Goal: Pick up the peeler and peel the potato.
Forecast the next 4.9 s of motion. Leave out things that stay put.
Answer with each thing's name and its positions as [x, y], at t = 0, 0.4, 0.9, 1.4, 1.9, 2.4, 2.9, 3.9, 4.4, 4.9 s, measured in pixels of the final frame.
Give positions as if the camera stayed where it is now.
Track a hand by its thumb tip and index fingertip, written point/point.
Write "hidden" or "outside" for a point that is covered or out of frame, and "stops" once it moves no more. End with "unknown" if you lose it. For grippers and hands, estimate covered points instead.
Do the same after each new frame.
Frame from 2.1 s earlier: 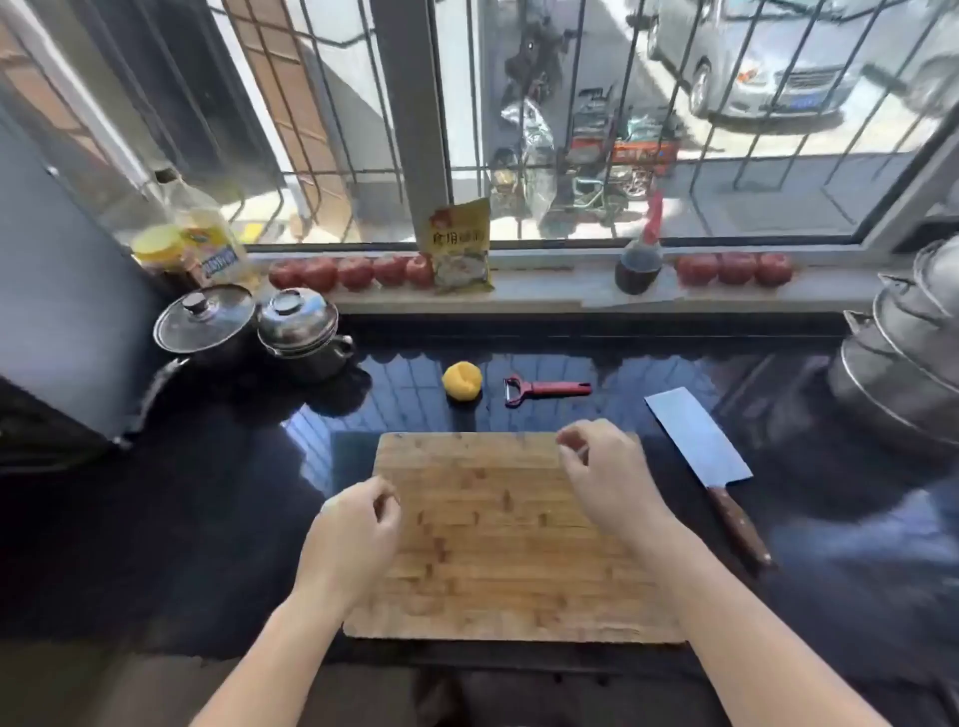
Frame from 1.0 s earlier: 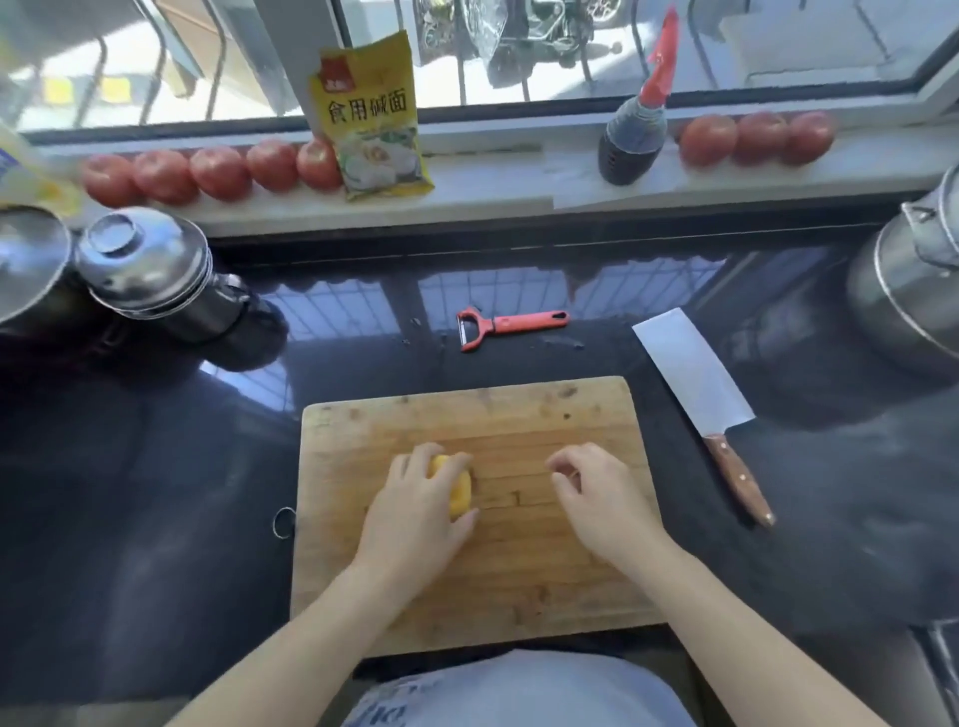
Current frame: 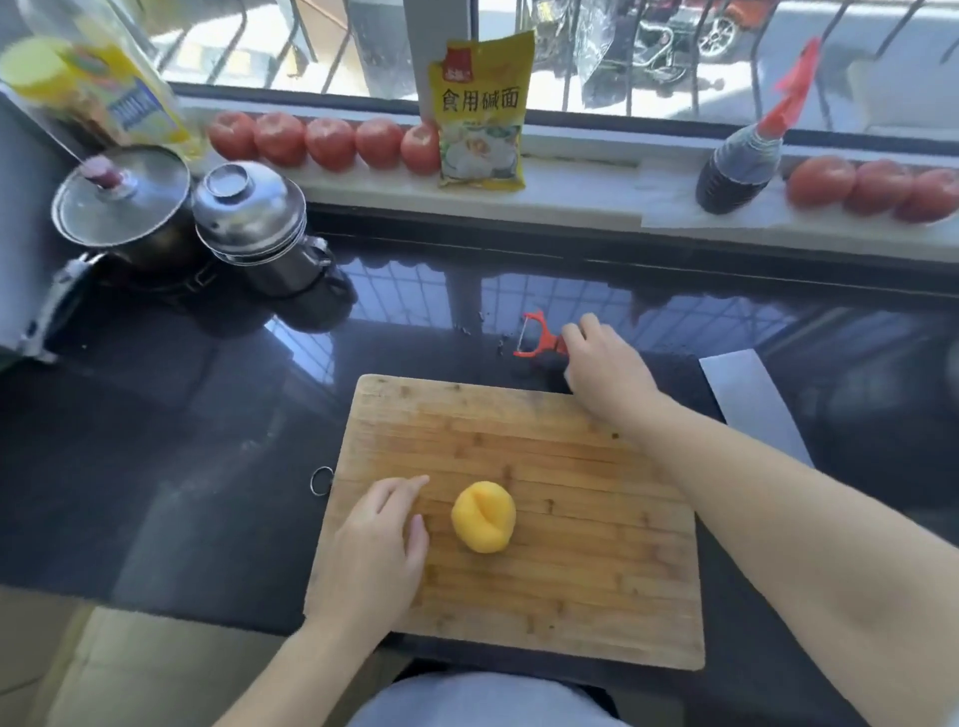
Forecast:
round yellow potato (peach-like): [482, 516] [490, 519] [497, 479] [461, 533] [458, 532] [478, 535] [471, 543] [482, 547] stops
red peeler: [557, 343] [614, 576] [616, 583] [607, 580] [610, 579] [629, 605] [618, 596] [572, 575] [625, 521] [633, 550]
left hand: [416, 519]/[425, 478] [456, 538]/[478, 520] [498, 503]/[503, 460] [464, 555]/[456, 504] [460, 540]/[454, 502] [456, 520]/[472, 497] [463, 525]/[470, 524] [467, 509]/[498, 519] [443, 504]/[472, 513] [458, 519]/[495, 526]
right hand: [591, 366]/[581, 352] [611, 597]/[613, 561] [600, 605]/[604, 561] [603, 599]/[604, 563] [603, 600]/[599, 576] [606, 585]/[592, 606] [586, 562]/[589, 602] [518, 539]/[541, 577] [575, 495]/[597, 532] [587, 516]/[602, 557]

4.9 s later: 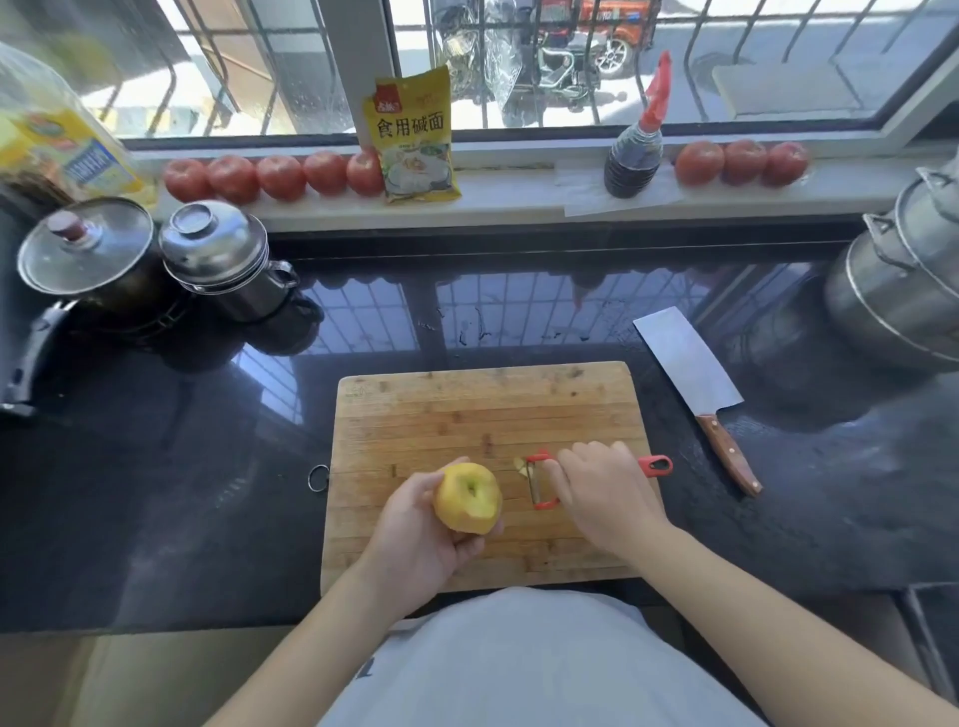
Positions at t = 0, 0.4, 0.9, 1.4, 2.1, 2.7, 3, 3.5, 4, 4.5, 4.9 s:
round yellow potato (peach-like): [468, 498] [468, 500] [467, 513] [457, 515] [471, 506] [467, 504] [471, 488] [483, 492] [452, 483] [460, 491] [469, 485]
red peeler: [595, 474] [550, 482] [543, 475] [595, 461] [550, 483] [580, 488] [594, 483] [522, 472] [569, 454] [594, 485] [548, 467]
left hand: [446, 475]/[478, 479] [440, 450]/[493, 494] [452, 464]/[485, 494] [442, 483]/[475, 500] [460, 455]/[505, 498] [441, 465]/[477, 492] [448, 450]/[483, 475] [470, 466]/[483, 462] [429, 462]/[460, 467] [437, 470]/[475, 482] [446, 444]/[493, 476]
right hand: [553, 453]/[572, 486] [508, 477]/[535, 494] [501, 471]/[528, 488] [553, 436]/[562, 464] [503, 465]/[528, 493] [543, 481]/[550, 505] [550, 447]/[563, 480] [492, 490]/[516, 502] [546, 454]/[555, 477] [575, 484]/[558, 468] [528, 467]/[527, 479]

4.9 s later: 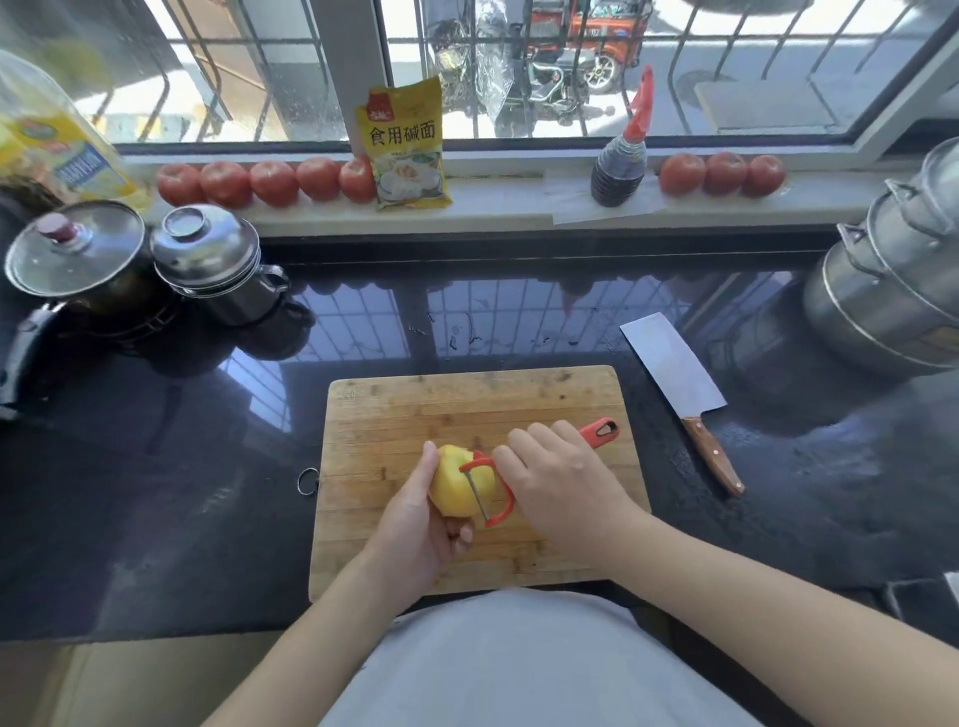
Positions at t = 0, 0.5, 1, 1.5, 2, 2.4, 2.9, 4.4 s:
round yellow potato (peach-like): [460, 481] [463, 501] [462, 508] [447, 494] [467, 489] [472, 492] [473, 494] [472, 478]
red peeler: [538, 463] [528, 475] [558, 435] [523, 457] [506, 473] [515, 465] [504, 472] [505, 457]
left hand: [437, 441]/[483, 473] [453, 460]/[484, 489] [452, 466]/[477, 493] [431, 461]/[467, 477] [449, 455]/[478, 472] [455, 458]/[474, 465] [452, 463]/[472, 467] [458, 457]/[470, 448]
right hand: [518, 463]/[517, 474] [516, 469]/[514, 486] [546, 441]/[538, 440] [495, 470]/[493, 478] [484, 491]/[490, 486] [488, 491]/[498, 483] [492, 487]/[505, 499] [496, 474]/[500, 484]

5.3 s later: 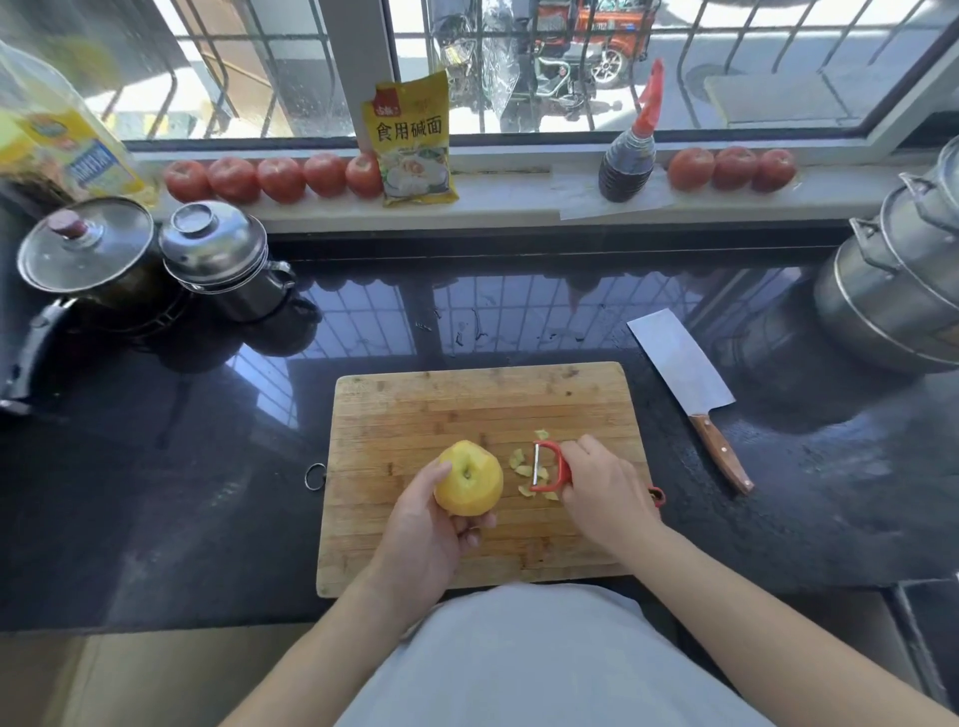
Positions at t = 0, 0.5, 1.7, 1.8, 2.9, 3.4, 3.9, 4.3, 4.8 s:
round yellow potato (peach-like): [469, 478] [476, 486] [474, 498] [475, 497] [472, 494] [475, 495] [474, 495] [473, 487] [461, 485]
red peeler: [587, 480] [564, 449] [565, 461] [562, 461] [566, 460] [563, 450] [593, 436] [616, 445] [584, 451]
left hand: [455, 465]/[478, 460] [468, 481]/[472, 466] [474, 487]/[470, 480] [476, 484]/[475, 474] [475, 487]/[468, 478] [473, 487]/[471, 478] [468, 487]/[472, 464] [463, 480]/[474, 477] [455, 471]/[468, 472]
right hand: [558, 466]/[564, 476] [548, 461]/[532, 452] [540, 473]/[521, 449] [539, 470]/[519, 452] [548, 471]/[529, 453] [547, 459]/[531, 443] [581, 455]/[557, 397] [594, 464]/[577, 410] [605, 476]/[587, 443]

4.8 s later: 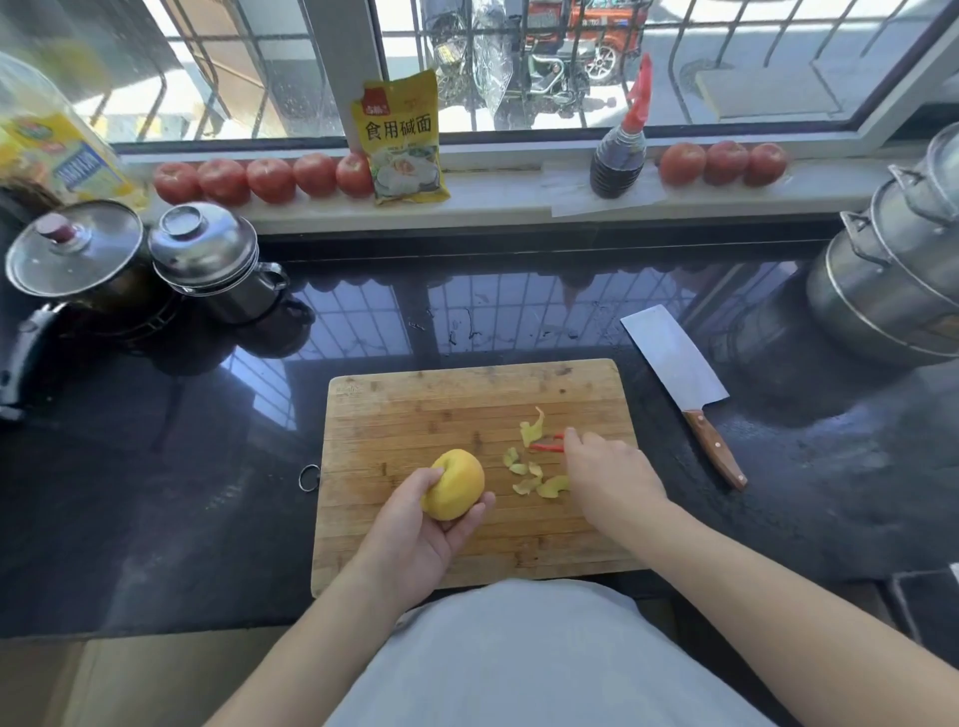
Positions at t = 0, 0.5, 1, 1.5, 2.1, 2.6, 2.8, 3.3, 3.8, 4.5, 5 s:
round yellow potato (peach-like): [454, 484] [447, 483] [456, 486] [468, 494] [476, 500] [467, 498] [466, 494] [476, 506] [465, 503] [461, 500] [469, 498]
red peeler: [577, 448] [571, 471] [546, 467] [608, 438] [559, 458] [613, 438] [576, 452] [574, 438] [576, 449] [594, 441] [555, 458]
left hand: [447, 470]/[461, 472] [442, 471]/[446, 472] [453, 470]/[448, 473] [457, 480]/[465, 474] [469, 478]/[465, 484] [459, 486]/[461, 486] [460, 482]/[466, 484] [465, 491]/[481, 490] [457, 487]/[463, 473] [459, 483]/[474, 479] [468, 478]/[484, 479]
right hand: [599, 473]/[580, 441] [549, 480]/[535, 462] [501, 472]/[523, 478] [557, 428]/[576, 441] [515, 459]/[544, 469] [559, 430]/[578, 443] [532, 448]/[556, 463] [530, 434]/[555, 448] [531, 442]/[558, 460] [547, 433]/[571, 451] [510, 461]/[543, 474]

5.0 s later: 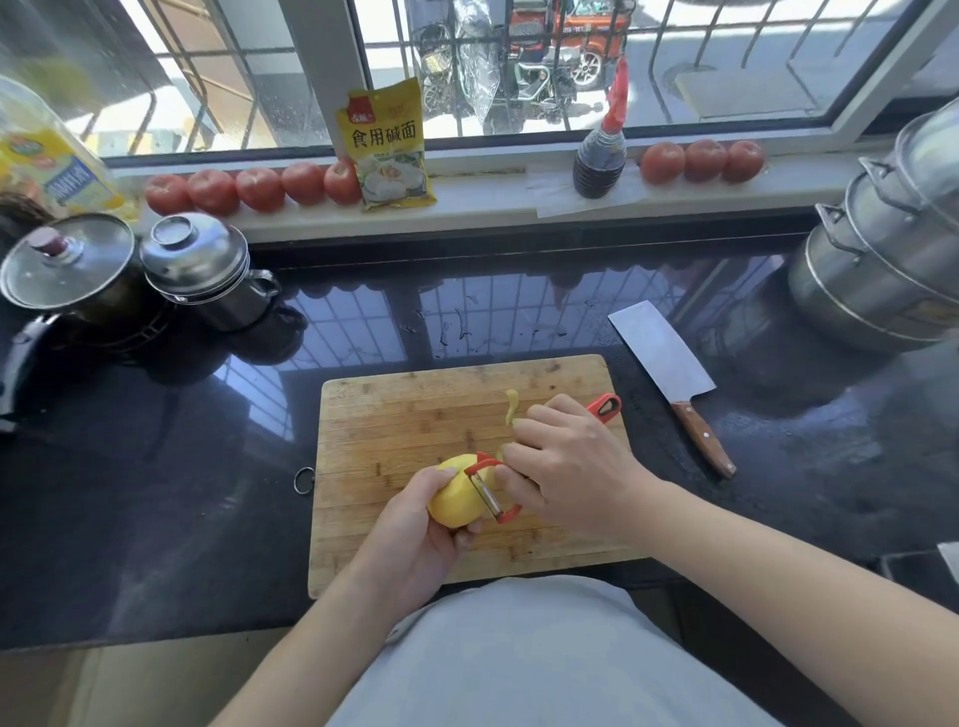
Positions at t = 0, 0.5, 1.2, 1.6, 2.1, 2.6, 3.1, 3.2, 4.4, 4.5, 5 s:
red peeler: [542, 448] [542, 432] [606, 427] [549, 459] [549, 439] [593, 421] [577, 455] [566, 456] [605, 430] [610, 444] [582, 453]
right hand: [498, 453]/[531, 465] [501, 432]/[529, 445] [556, 408]/[570, 431] [501, 454]/[529, 470] [503, 435]/[535, 453] [547, 417]/[565, 427] [533, 435]/[556, 467] [523, 437]/[549, 468] [559, 417]/[580, 439] [557, 426]/[576, 445] [538, 430]/[559, 461]

